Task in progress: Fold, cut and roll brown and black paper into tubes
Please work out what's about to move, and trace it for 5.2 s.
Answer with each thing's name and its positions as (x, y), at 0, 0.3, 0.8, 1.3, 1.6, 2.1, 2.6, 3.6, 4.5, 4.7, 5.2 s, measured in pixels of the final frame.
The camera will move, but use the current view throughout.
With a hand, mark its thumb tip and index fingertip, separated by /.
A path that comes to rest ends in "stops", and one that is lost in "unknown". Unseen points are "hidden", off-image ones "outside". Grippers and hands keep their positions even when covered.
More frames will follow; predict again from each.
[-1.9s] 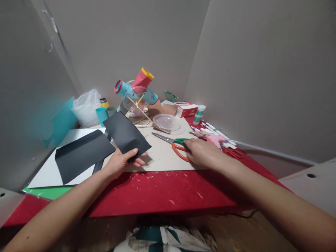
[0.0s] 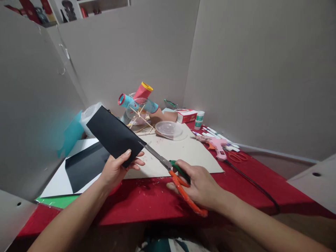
small black paper piece: (116, 136) (117, 136) (117, 136) (118, 136) (119, 137) (136, 142) (150, 160) (156, 150) (152, 152) (148, 155) (142, 152)
large scissors with green and orange handles: (176, 173) (176, 173) (176, 172) (176, 172) (179, 166) (180, 150) (185, 152) stops
left hand: (132, 150)/(139, 152) (133, 151)/(139, 153) (135, 152)/(140, 153) (136, 151)/(140, 153) (135, 152)/(140, 154) (148, 167)/(154, 172) (149, 165)/(152, 170) (140, 157)/(142, 152) (138, 152)/(139, 160) (136, 150)/(134, 157) (129, 146)/(126, 150)
right hand: (168, 183)/(180, 178) (168, 179)/(181, 178) (169, 177)/(182, 178) (169, 176)/(182, 179) (173, 169)/(182, 172) (176, 146)/(180, 147) (152, 144)/(148, 142) (164, 143)/(155, 139) (164, 144)/(152, 141) (161, 149)/(150, 140) (147, 155)/(159, 165)

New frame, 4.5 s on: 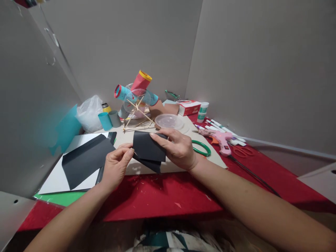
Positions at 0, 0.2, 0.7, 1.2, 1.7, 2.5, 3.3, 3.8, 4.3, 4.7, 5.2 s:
small black paper piece: (148, 149) (144, 152) (138, 148) (136, 149) (137, 146) (138, 148) (141, 150) (139, 149) (141, 145) (148, 137) (144, 143)
left hand: (133, 149)/(135, 157) (131, 147)/(130, 154) (124, 143)/(121, 147) (124, 143)/(123, 147) (134, 149)/(133, 153) (135, 153)/(135, 160) (132, 162)/(139, 166) (136, 155)/(140, 162) (134, 147)/(137, 152) (129, 152)/(131, 144) (130, 147)/(135, 150)
right hand: (162, 140)/(148, 137) (158, 146)/(146, 137) (143, 153)/(156, 162) (141, 166)/(151, 171) (146, 149)/(159, 159) (148, 154)/(157, 164) (155, 142)/(157, 148) (150, 152)/(148, 148) (149, 146)/(154, 149) (158, 136)/(163, 136) (153, 143)/(159, 150)

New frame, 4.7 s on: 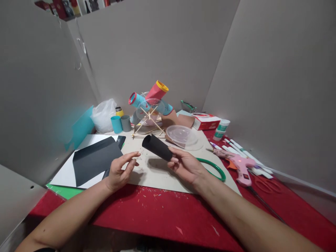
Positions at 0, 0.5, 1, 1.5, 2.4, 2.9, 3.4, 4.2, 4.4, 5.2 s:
small black paper piece: (158, 148) (152, 154) (148, 157) (148, 155) (150, 156) (143, 150) (145, 153) (149, 160) stops
left hand: (136, 161)/(139, 153) (138, 155)/(142, 158) (143, 158)/(145, 166) (143, 158)/(146, 163) (147, 159)/(149, 164) (137, 151)/(135, 156) (139, 153)/(138, 157) (142, 159)/(146, 169) (142, 159)/(147, 167) (147, 165)/(147, 172)
right hand: (168, 149)/(173, 150) (161, 156)/(167, 164) (155, 160)/(161, 167) (154, 159)/(160, 169) (157, 160)/(159, 169) (177, 202)/(169, 199) (159, 193)/(155, 196) (165, 157)/(168, 168) (166, 155)/(174, 167) (155, 163)/(165, 175)

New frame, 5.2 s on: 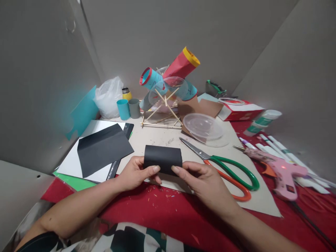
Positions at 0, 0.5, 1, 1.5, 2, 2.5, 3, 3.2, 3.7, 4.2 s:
small black paper piece: (163, 159) (164, 161) (163, 155) (165, 158) (165, 156) (165, 158) (161, 152) (164, 155) (164, 162) (165, 164)
left hand: (162, 168)/(160, 174) (158, 162)/(157, 171) (153, 157)/(156, 164) (156, 162)/(162, 161) (159, 165)/(160, 166) (156, 160)/(162, 162) (152, 167)/(153, 172) (151, 167)/(154, 173) (158, 170)/(155, 178) (165, 174)/(164, 182)
right hand: (172, 167)/(183, 182) (173, 165)/(188, 180) (172, 169)/(174, 176) (174, 166)/(186, 183) (176, 164)/(185, 180) (174, 166)/(188, 183) (192, 153)/(181, 152) (198, 149)/(186, 145) (165, 180)/(176, 144) (167, 172)/(176, 146)

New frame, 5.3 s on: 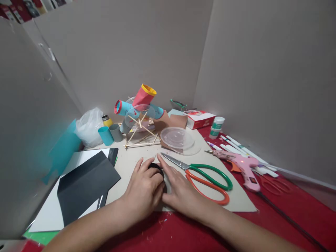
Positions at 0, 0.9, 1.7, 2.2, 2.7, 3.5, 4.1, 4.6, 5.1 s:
small black paper piece: (157, 172) (156, 169) (160, 171) (160, 171) (161, 173) (162, 171) (174, 150) (165, 161) (165, 160)
left hand: (161, 184)/(164, 188) (161, 185)/(165, 187) (165, 185)/(164, 182) (160, 179)/(163, 181) (161, 179)/(163, 182) (163, 182)/(165, 180) (158, 167)/(158, 161) (162, 171)/(165, 174) (161, 172)/(164, 169)
right hand: (161, 190)/(156, 156) (166, 186)/(158, 175) (164, 182)/(157, 182) (163, 179)/(160, 182) (168, 178)/(160, 176) (165, 180)/(163, 182) (195, 150)/(190, 153) (182, 159)/(177, 162) (181, 161)/(178, 160)

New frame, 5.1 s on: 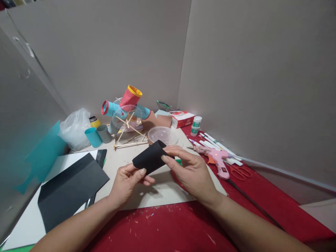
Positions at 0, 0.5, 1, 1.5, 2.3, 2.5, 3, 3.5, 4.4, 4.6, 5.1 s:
small black paper piece: (150, 157) (146, 154) (146, 152) (145, 157) (144, 158) (144, 157) (145, 158) (144, 158) (135, 154) (135, 161) (134, 174)
left hand: (146, 169)/(150, 166) (140, 165)/(142, 160) (138, 162)/(137, 161) (135, 159)/(136, 157) (138, 159)/(142, 162) (138, 159)/(142, 162) (141, 161)/(144, 161) (141, 161)/(144, 167) (132, 156)/(128, 169) (135, 168)/(130, 180) (132, 183)/(129, 193)
right hand: (164, 157)/(161, 157) (160, 164)/(155, 167) (157, 161)/(156, 163) (157, 158)/(155, 156) (154, 162)/(154, 163) (154, 162)/(155, 164) (154, 160)/(155, 165) (154, 163)/(155, 168) (174, 148)/(165, 148) (167, 150)/(160, 151) (153, 166)/(147, 162)

